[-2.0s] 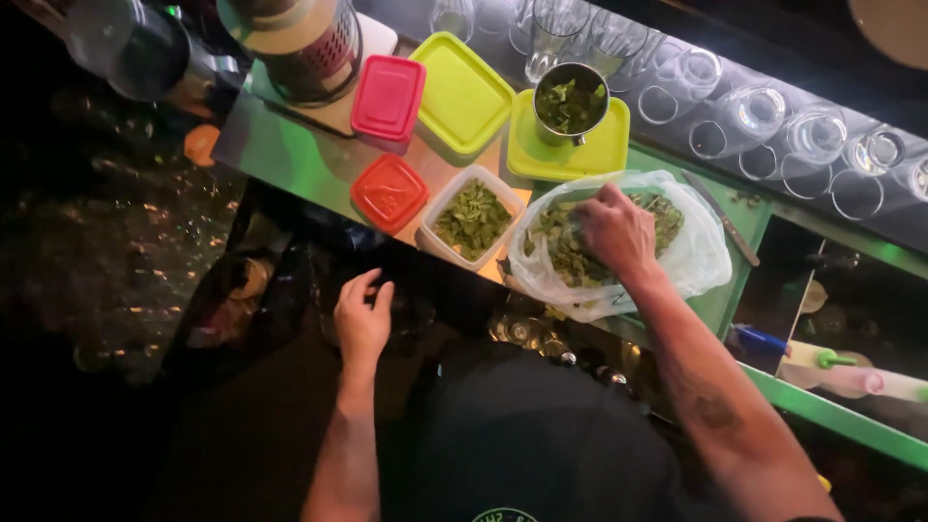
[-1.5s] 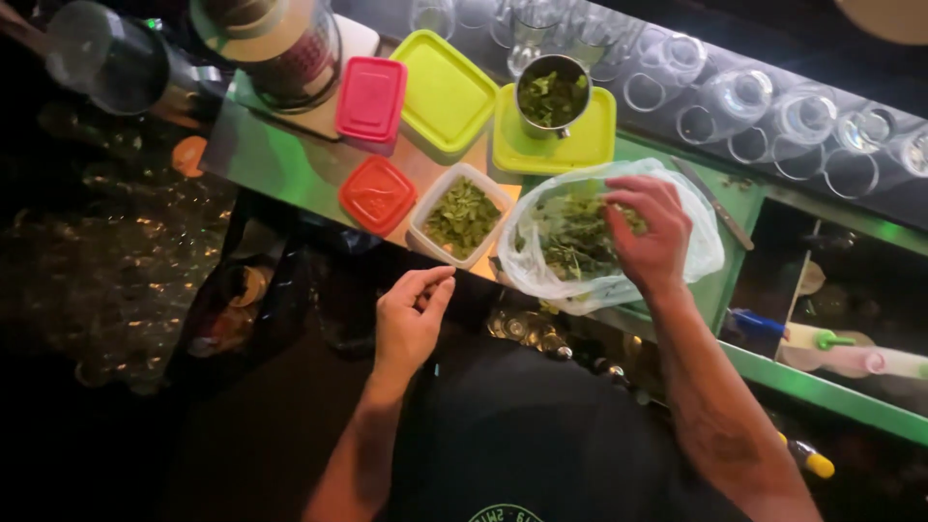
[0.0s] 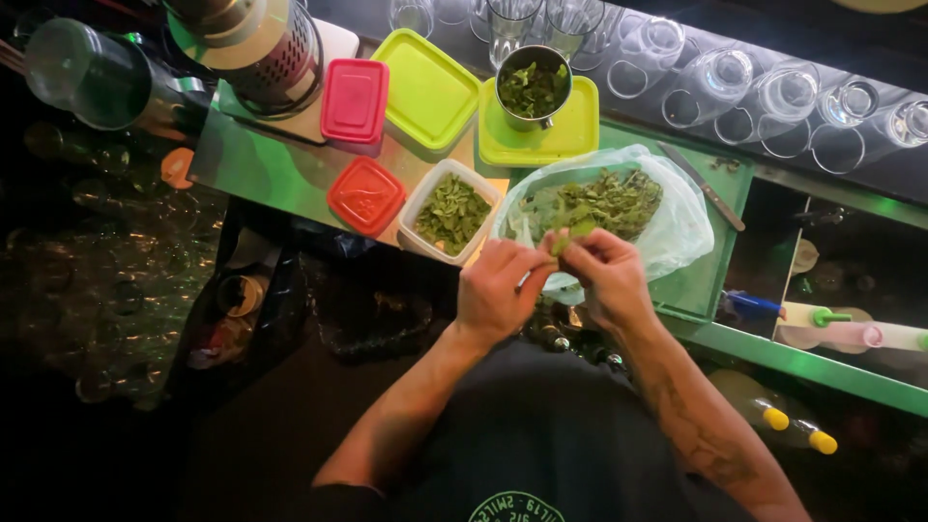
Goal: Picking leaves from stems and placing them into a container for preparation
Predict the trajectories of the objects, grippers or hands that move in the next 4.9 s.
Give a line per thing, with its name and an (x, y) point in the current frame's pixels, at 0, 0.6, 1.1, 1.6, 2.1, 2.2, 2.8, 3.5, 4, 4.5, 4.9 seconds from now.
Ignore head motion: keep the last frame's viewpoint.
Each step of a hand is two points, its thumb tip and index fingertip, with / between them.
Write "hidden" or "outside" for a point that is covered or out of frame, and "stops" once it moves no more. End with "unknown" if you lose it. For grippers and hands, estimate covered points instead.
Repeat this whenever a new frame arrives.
small leafy herb sprig: (570, 238) (542, 240) (529, 243) (526, 239) (517, 240) (507, 241) (525, 263) hidden hidden hidden hidden
thin herb stem: hidden hidden hidden hidden hidden hidden hidden hidden (578, 230) (553, 250) hidden
left hand: (554, 260)/(549, 260) (531, 245)/(533, 221) (516, 236)/(512, 234) (529, 245)/(519, 212) (462, 215)/(446, 190) (495, 239)/(481, 208) (521, 292)/(518, 263) (358, 299)/(338, 288) (488, 285)/(491, 275) (523, 281)/(524, 266) (373, 332)/(355, 335)
right hand: (554, 242)/(560, 241) (535, 250)/(541, 238) (540, 259)/(542, 251) (535, 256)/(532, 252) (540, 251)/(533, 247) (536, 251)/(527, 252) (530, 262)/(528, 258) (557, 243)/(561, 235) (604, 203)/(600, 205) (570, 243)/(573, 229) (583, 291)/(581, 285)

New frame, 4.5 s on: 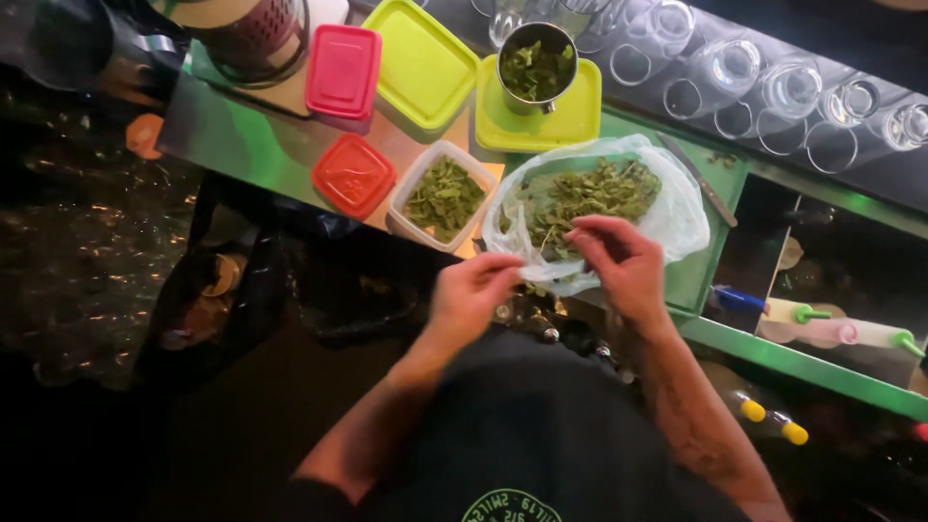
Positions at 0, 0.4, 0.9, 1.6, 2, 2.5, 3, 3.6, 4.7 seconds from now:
thin bare herb stem: hidden hidden hidden (635, 244) (637, 247) (631, 247) (590, 249) (555, 256) hidden
left hand: (519, 273)/(521, 258) (358, 317)/(339, 319) (450, 297)/(450, 286) (529, 227)/(531, 222) (564, 243)/(560, 247) (577, 262)/(575, 255) (534, 216)/(533, 197) (554, 221)/(555, 209) (342, 280)/(319, 273)
right hand: (571, 235)/(574, 221) (578, 284)/(576, 278) (587, 275)/(585, 273) (634, 237)/(634, 231) (633, 259)/(633, 254) (629, 258)/(627, 250) (601, 242)/(590, 234) (561, 265)/(555, 260) (584, 209)/(582, 198)

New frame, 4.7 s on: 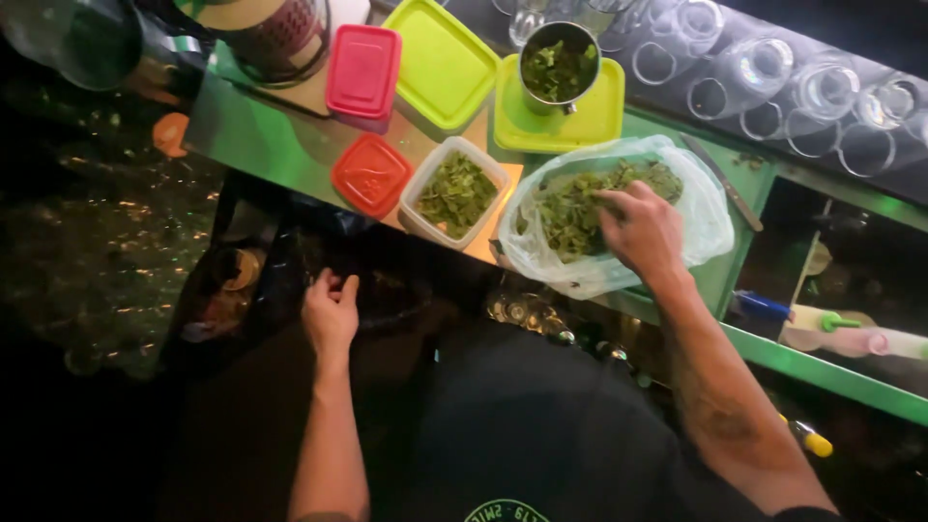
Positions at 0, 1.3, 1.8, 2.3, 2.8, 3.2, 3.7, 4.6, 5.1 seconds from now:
white plastic bag of herbs: (613, 215) (603, 210) (607, 213) (590, 221) (604, 214) (622, 217) stops
long herb sprig: hidden hidden hidden (717, 134) (790, 158) (629, 135) (578, 229) (565, 223) (554, 204)
left hand: (354, 279)/(332, 272) (539, 187)/(538, 184) (553, 251)/(581, 238) (565, 285)/(573, 237) (589, 254)/(599, 223) (586, 219)/(593, 202) (563, 224)/(558, 205) (579, 239)/(573, 232) (477, 207)/(461, 185)
right hand: (598, 210)/(596, 199) (614, 208)/(620, 185) (604, 216)/(593, 185) (705, 137)/(691, 144) (743, 170)/(731, 163) (646, 207)/(640, 222) (592, 243)/(593, 270) (604, 249)/(601, 234) (614, 255)/(611, 232)

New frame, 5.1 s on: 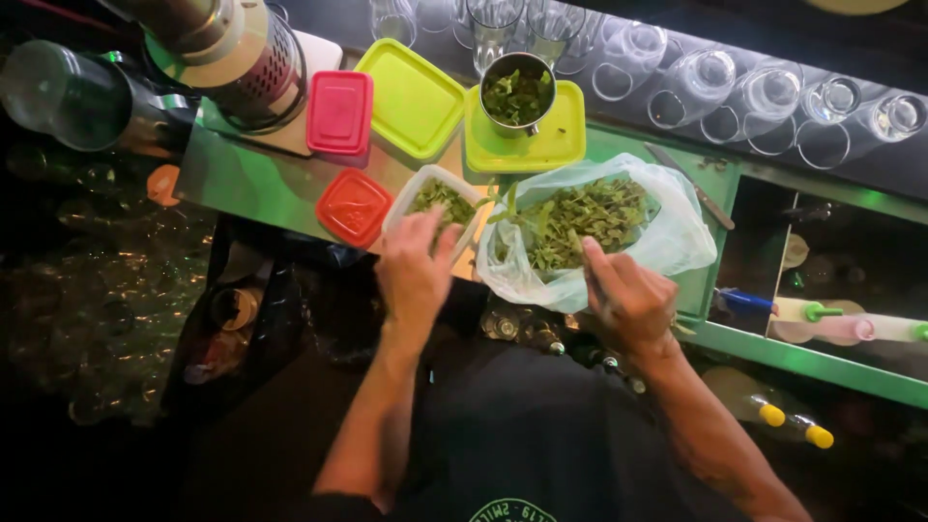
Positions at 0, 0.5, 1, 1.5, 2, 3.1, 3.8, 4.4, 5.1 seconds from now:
long herb sprig: (529, 222) (539, 248) (534, 255) (571, 237) (550, 243) (559, 250) (580, 245) (550, 313) (360, 330)
left hand: (458, 230)/(442, 210) (538, 258)/(536, 245) (551, 254)/(559, 237) (470, 228)/(468, 221) (526, 233)/(523, 223) (456, 227)/(452, 202) (452, 222)/(428, 194) (523, 307)/(543, 302) (335, 353)/(338, 341)
right hand: (590, 266)/(585, 244) (553, 273)/(553, 250) (557, 265)/(552, 263) (603, 252)/(596, 251) (582, 261)/(580, 256) (576, 253)/(572, 249) (594, 245)/(595, 240) (604, 212)/(592, 212) (604, 229)/(602, 221)

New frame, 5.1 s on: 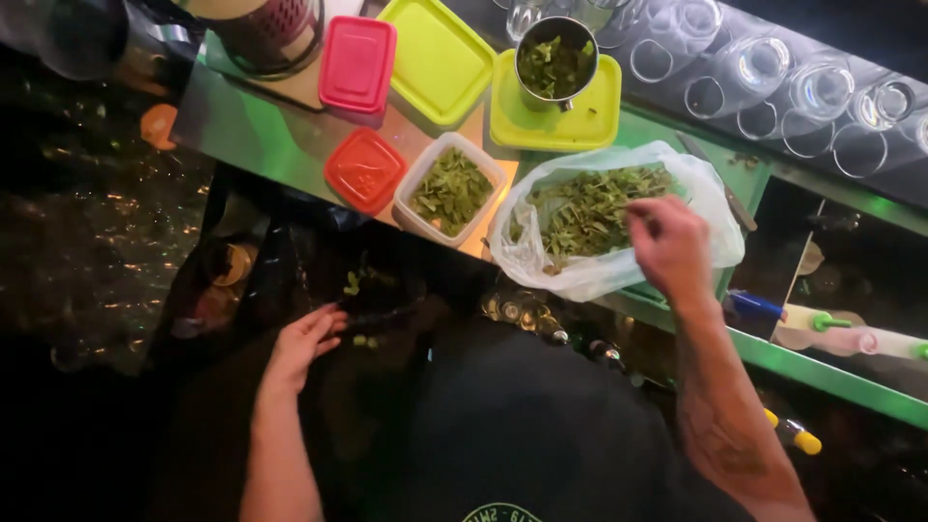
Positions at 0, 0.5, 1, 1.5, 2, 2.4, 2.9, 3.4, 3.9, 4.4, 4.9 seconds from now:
short herb sprig: hidden hidden (580, 205) (580, 226) (559, 245) (527, 259) (345, 283) hidden hidden hidden hidden
small wilted herb sprig: hidden hidden hidden hidden hidden hidden hidden (588, 215) (544, 247) hidden hidden
left hand: (330, 318)/(333, 307) (405, 298)/(394, 277) (547, 250)/(536, 209) (582, 227)/(579, 215) (495, 205)/(499, 205) (528, 265)/(514, 232) (355, 277)/(350, 277) (458, 273)/(456, 260) (535, 246)/(532, 235) (334, 304)/(311, 301) (471, 281)/(470, 259)
right hand: (625, 214)/(624, 206) (560, 221)/(562, 227) (590, 218)/(590, 210) (596, 232)/(591, 228) (579, 243)/(577, 241) (535, 262)/(535, 273) (540, 214)/(555, 188) (600, 205)/(588, 199) (563, 231)/(556, 223) (559, 192)/(554, 191) (585, 206)/(586, 197)

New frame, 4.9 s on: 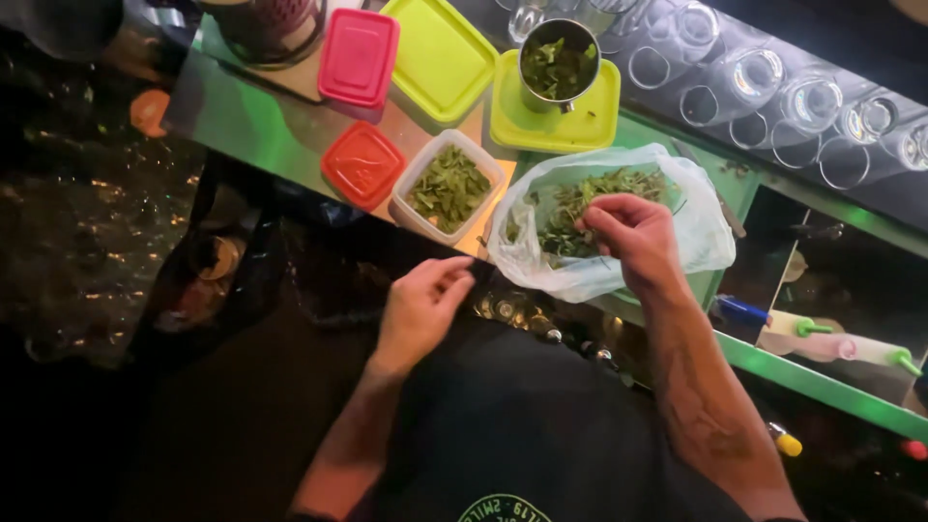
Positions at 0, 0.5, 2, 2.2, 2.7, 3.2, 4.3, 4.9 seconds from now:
white plastic bag of herbs: (609, 219) (609, 219) (609, 219) (609, 219) (626, 213) (632, 218) stops
small green herb sprig: (583, 207) (575, 232) hidden hidden hidden hidden hidden hidden
large leafy herb sprig: hidden hidden (574, 226) (571, 204) (542, 198) (552, 193) (686, 178) (665, 220)
left hand: (472, 282)/(472, 260) (577, 241)/(573, 227) (581, 242)/(575, 214) (565, 217)/(555, 212) (541, 210)/(528, 201) (530, 185)/(535, 186) (660, 232)/(667, 204) (624, 256)/(631, 253)
right hand: (587, 211)/(588, 202) (578, 245)/(572, 246) (588, 229)/(592, 222) (588, 236)/(596, 183) (535, 253)/(543, 251) (627, 225)/(635, 205) (657, 247)/(639, 255) (636, 236)/(623, 235)

